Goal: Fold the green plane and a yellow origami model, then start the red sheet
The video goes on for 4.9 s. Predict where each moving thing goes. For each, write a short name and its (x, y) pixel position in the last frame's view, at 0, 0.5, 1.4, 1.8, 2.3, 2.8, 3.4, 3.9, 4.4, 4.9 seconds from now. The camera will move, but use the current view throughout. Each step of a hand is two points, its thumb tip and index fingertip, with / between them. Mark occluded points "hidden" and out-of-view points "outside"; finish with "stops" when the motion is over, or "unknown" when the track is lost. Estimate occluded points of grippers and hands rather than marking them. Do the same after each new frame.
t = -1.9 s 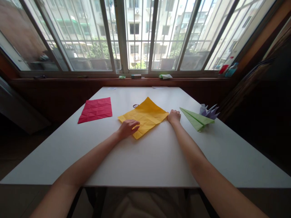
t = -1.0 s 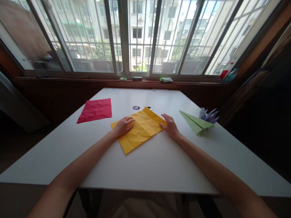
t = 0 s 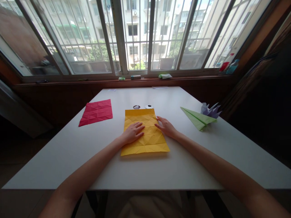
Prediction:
yellow origami paper: (145, 130) (145, 129) (149, 127) (150, 126) (151, 135) (150, 134) (148, 149) (147, 137) (146, 141) (146, 142)
left hand: (144, 133)/(146, 127) (137, 124)/(135, 115) (137, 123)/(134, 116) (137, 124)/(138, 122) (135, 127)/(136, 124) (134, 126)/(134, 123) (134, 120)/(141, 121) (138, 122)/(138, 121) (140, 124)/(140, 123) (140, 124)/(140, 123)
right hand: (155, 124)/(155, 117) (156, 124)/(159, 115) (158, 124)/(157, 119) (159, 123)/(158, 120) (161, 126)/(160, 122) (162, 123)/(159, 123) (152, 137)/(148, 134) (153, 127)/(151, 126) stops

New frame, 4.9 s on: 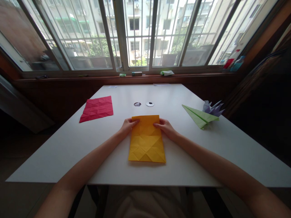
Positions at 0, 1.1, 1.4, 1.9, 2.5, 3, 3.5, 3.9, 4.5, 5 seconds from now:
right hand: (154, 125)/(152, 121) (155, 123)/(157, 122) (155, 122)/(157, 122) (157, 119)/(157, 122) stops

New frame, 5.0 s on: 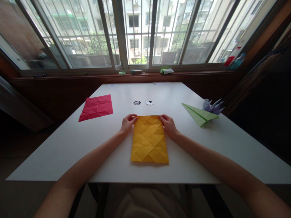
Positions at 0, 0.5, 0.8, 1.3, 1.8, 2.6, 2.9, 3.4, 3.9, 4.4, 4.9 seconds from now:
yellow origami paper: (149, 139) (149, 138) (149, 138) (150, 138) (150, 138) (148, 138) (145, 135) (145, 132) (141, 138) (147, 157) (147, 158)
left hand: (138, 118)/(137, 116) (138, 117)/(137, 115) (138, 118)/(137, 114) (138, 118)/(138, 116) (138, 118)/(137, 116) (138, 117)/(137, 115) (134, 115)/(133, 112) (136, 115)/(135, 114) (140, 119)/(138, 121) (149, 132)/(147, 134) (150, 132)/(147, 134)
right hand: (158, 117)/(158, 119) (158, 117)/(158, 119) (158, 117)/(158, 119) (158, 117)/(158, 119) (158, 117)/(158, 119) (157, 117)/(157, 119) (155, 122)/(156, 120) (156, 119)/(158, 119) (156, 122)/(158, 117) (152, 126)/(151, 125) (153, 127)/(153, 126)

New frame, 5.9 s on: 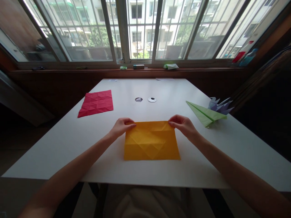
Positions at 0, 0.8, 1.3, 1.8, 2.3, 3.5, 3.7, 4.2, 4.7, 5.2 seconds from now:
yellow origami paper: (152, 140) (156, 137) stops
left hand: (137, 124)/(135, 124) (128, 121)/(125, 117) (127, 121)/(123, 119) (127, 121)/(122, 119) (125, 121)/(121, 120) (126, 122)/(122, 118) stops
right hand: (167, 121)/(169, 121) (185, 118)/(189, 114) (187, 118)/(192, 115) (187, 119)/(191, 115) stops

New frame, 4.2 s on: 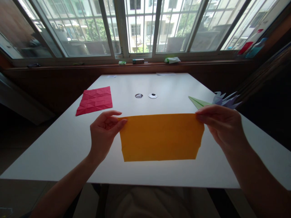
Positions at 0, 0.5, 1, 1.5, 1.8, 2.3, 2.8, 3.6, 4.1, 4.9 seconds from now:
yellow origami paper: (161, 137) (161, 137) (161, 136) (161, 137) (161, 137) (161, 136) (160, 136) (153, 130) (152, 127) (152, 127)
left hand: (127, 121)/(120, 114) (126, 121)/(120, 112) (126, 120)/(122, 114) (125, 120)/(122, 116) (125, 120)/(121, 116) (124, 120)/(121, 116) (124, 120)/(121, 116) (133, 118)/(137, 118) (134, 116)/(144, 116) (151, 125)/(150, 117)
right hand: (195, 117)/(200, 111) (195, 118)/(201, 112) (195, 118)/(201, 112) (195, 118)/(200, 112) (195, 117)/(201, 112) (195, 118)/(201, 110) (195, 117)/(200, 111) (168, 116)/(166, 117) (163, 115)/(155, 113) (153, 123)/(150, 120)

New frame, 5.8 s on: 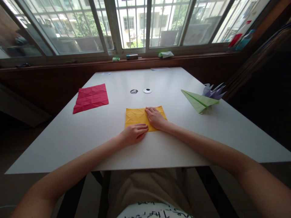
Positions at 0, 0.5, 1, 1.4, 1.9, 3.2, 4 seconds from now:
left hand: (146, 133)/(151, 131) (146, 138)/(150, 132) (152, 141)/(154, 131) (156, 143)/(157, 131) (153, 144)/(147, 131) (146, 118)/(147, 113) (151, 123)/(146, 113)
right hand: (147, 114)/(144, 110) (148, 115)/(146, 114) (147, 114)/(146, 114) (147, 115)/(146, 114) (147, 115)/(146, 114) (146, 116)/(145, 114) (150, 121)/(152, 111)

